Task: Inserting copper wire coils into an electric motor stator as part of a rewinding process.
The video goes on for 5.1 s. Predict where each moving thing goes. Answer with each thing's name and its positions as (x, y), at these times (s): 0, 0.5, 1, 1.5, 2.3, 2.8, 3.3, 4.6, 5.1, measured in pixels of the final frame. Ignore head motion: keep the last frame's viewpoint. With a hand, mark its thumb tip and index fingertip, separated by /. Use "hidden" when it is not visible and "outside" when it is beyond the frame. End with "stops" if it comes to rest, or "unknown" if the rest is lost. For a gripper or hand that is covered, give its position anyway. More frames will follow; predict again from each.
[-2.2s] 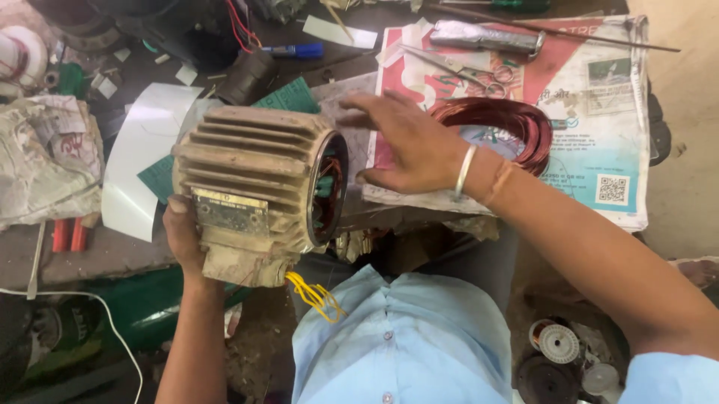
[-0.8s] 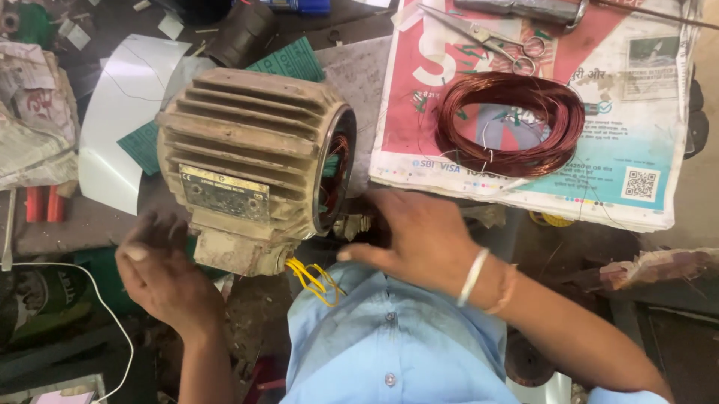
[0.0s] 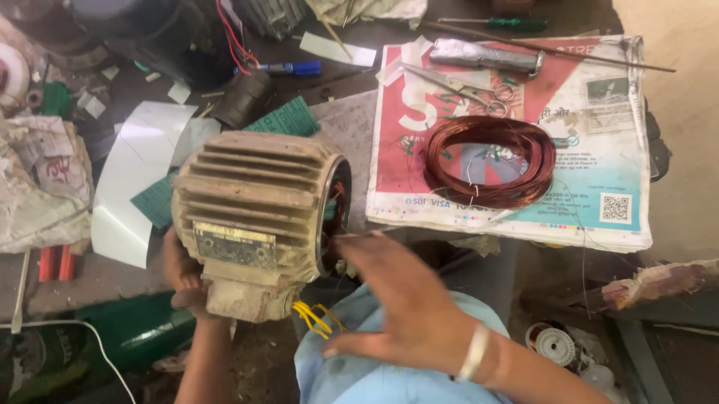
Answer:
finned electric motor stator housing: (261, 219) (247, 195) (238, 216) (238, 227) (250, 226) (247, 212) (290, 196) stops
single copper wire coil: (490, 160) (490, 160) (490, 160) (490, 160) (490, 160) (490, 160) (506, 154) (526, 148) (542, 99)
left hand: (180, 304)/(194, 218) (161, 190)/(199, 180) (186, 206)/(196, 181) (185, 217)/(188, 188) (200, 196)/(199, 158) (193, 185)/(202, 165) (342, 86)/(338, 63) (487, 151)/(481, 144) (496, 130)/(505, 120)
right hand: (331, 357)/(342, 247) (269, 310)/(286, 218) (341, 216)/(314, 203) (379, 232)/(367, 205) (363, 226)/(363, 215) (525, 183)/(529, 160) (517, 203)/(515, 179) (541, 200)/(550, 133) (537, 166)/(535, 139)

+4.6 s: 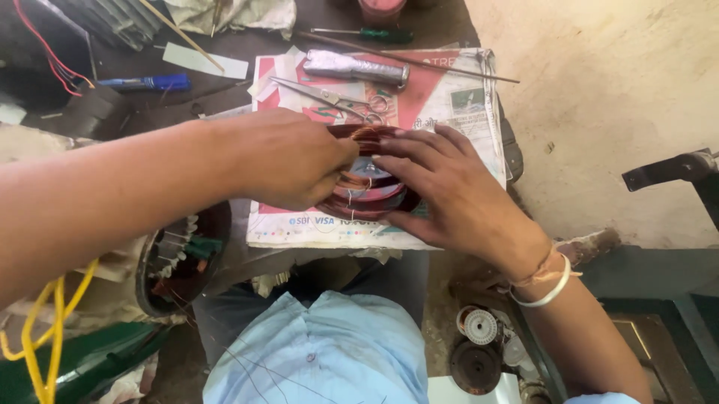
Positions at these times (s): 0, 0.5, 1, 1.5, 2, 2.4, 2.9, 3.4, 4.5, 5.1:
single copper wire coil: (368, 168) (371, 121) (419, 193) (414, 221) (432, 213) (428, 221) (302, 204) (312, 188) (273, 192) (305, 186)
left hand: (329, 177)/(328, 169) (323, 159)/(335, 146) (298, 200)/(308, 184) (274, 200)/(288, 189) (290, 176)/(321, 156) (306, 204)/(299, 188) (252, 174)/(266, 152) (245, 123)/(232, 155) (262, 147)/(277, 122) (301, 199)/(309, 183)
right hand: (385, 219)/(377, 156) (379, 185)/(370, 160) (429, 219)/(428, 105) (457, 228)/(444, 198) (466, 227)/(438, 240) (449, 281)/(420, 277) (280, 270)/(276, 257) (293, 241)/(288, 231) (216, 236)/(208, 219) (319, 267)/(350, 253)

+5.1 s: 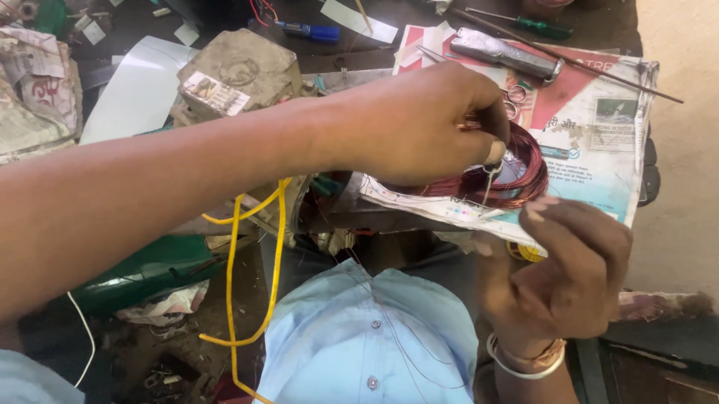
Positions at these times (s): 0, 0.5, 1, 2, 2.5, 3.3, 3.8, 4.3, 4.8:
single copper wire coil: (472, 151) (434, 153) (430, 146) (444, 200) (422, 185) (474, 156) (453, 139) (434, 134) (446, 155)
left hand: (493, 157)/(490, 147) (462, 88)/(466, 98) (466, 108)/(465, 111) (531, 172)/(487, 132) (391, 149)/(330, 125) (506, 116)/(490, 139) (465, 84)/(447, 111) (445, 82)/(436, 110) (466, 99)/(458, 122)
right hand: (485, 226)/(530, 221) (374, 211)/(421, 157) (373, 195)/(384, 169) (450, 228)/(428, 232) (420, 232)/(402, 223) (517, 174)/(565, 113) (422, 201)/(527, 160) (538, 164)/(529, 152) (480, 187)/(558, 134)

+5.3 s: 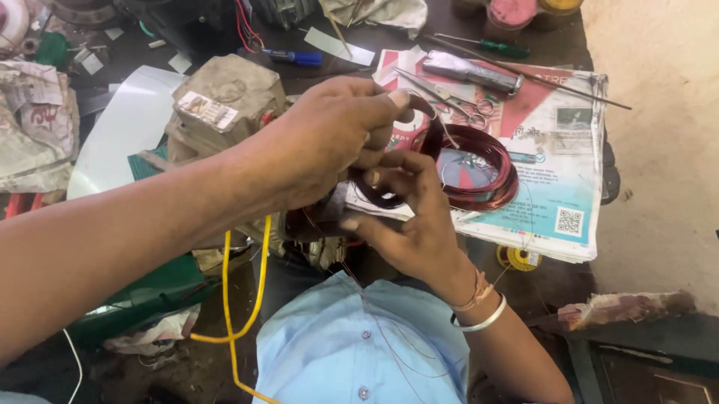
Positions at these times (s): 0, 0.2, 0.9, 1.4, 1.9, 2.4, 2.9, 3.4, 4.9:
single copper wire coil: (395, 151) (391, 151) (415, 214) (404, 206) (422, 204) (373, 215) (377, 207) (369, 210) (376, 178)
left hand: (402, 95)/(386, 118) (409, 105)/(396, 133) (440, 215)/(391, 200) (388, 204)/(332, 225) (380, 235)/(361, 240) (364, 210)/(342, 221) (363, 170)/(356, 202) (348, 166)/(359, 187) (352, 265)/(354, 241)
right hand: (348, 222)/(387, 158) (353, 205)/(374, 165) (416, 271)/(395, 256) (380, 252)/(372, 251) (431, 258)/(409, 258) (331, 268)/(336, 259) (344, 261)/(351, 242) (359, 264)/(348, 233) (374, 254)/(374, 254)

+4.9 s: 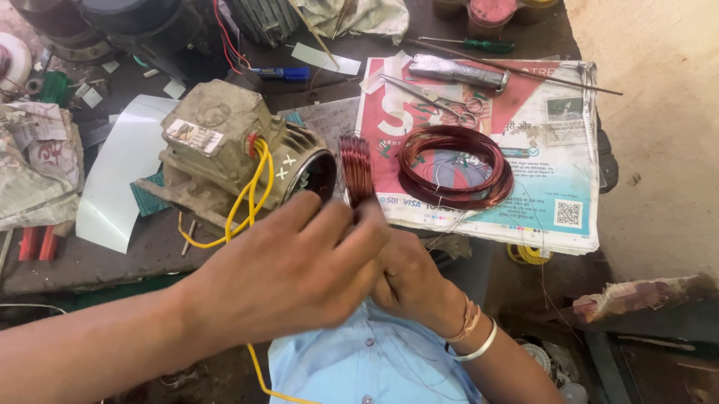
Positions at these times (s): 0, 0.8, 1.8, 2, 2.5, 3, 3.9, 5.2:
single copper wire coil: (357, 185) (357, 222) (385, 212) (389, 202) (347, 203) (340, 227) (338, 204) (367, 182)
left hand: (337, 273)/(337, 250) (333, 208)/(346, 179) (327, 128)/(347, 96) (367, 197)/(349, 212) (324, 174)/(341, 218) (309, 183)/(321, 223) (327, 157)/(348, 187) (334, 243)/(372, 179)
right hand: (364, 261)/(363, 261) (354, 262)/(345, 228) (388, 271)/(378, 261) (374, 250)/(373, 245) (327, 254)/(329, 242) (349, 216)/(335, 174) (330, 264)/(343, 217) (337, 247)/(333, 222)

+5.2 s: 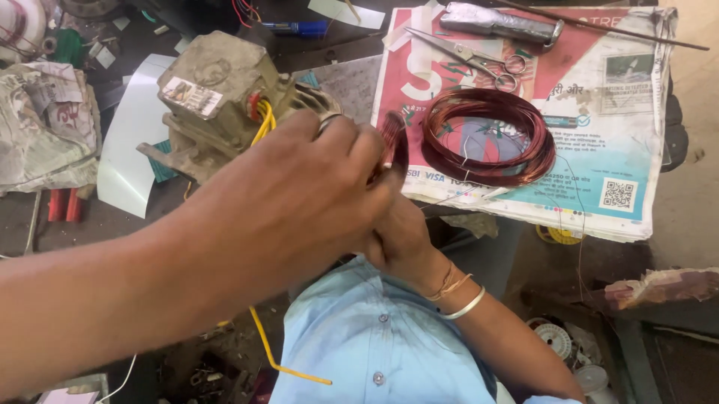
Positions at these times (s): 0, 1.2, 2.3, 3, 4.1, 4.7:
single copper wire coil: (388, 157) (358, 158) (371, 182) (369, 188) (374, 190) (385, 163)
left hand: (348, 225)/(392, 155) (295, 187)/(286, 179) (316, 177)/(316, 148) (307, 190)/(305, 170) (298, 213)/(293, 178) (350, 207)/(333, 155)
right hand: (355, 227)/(351, 200) (347, 216)/(339, 185) (335, 238)/(347, 207) (384, 246)/(408, 208) (395, 231)/(435, 212) (366, 216)/(364, 189)

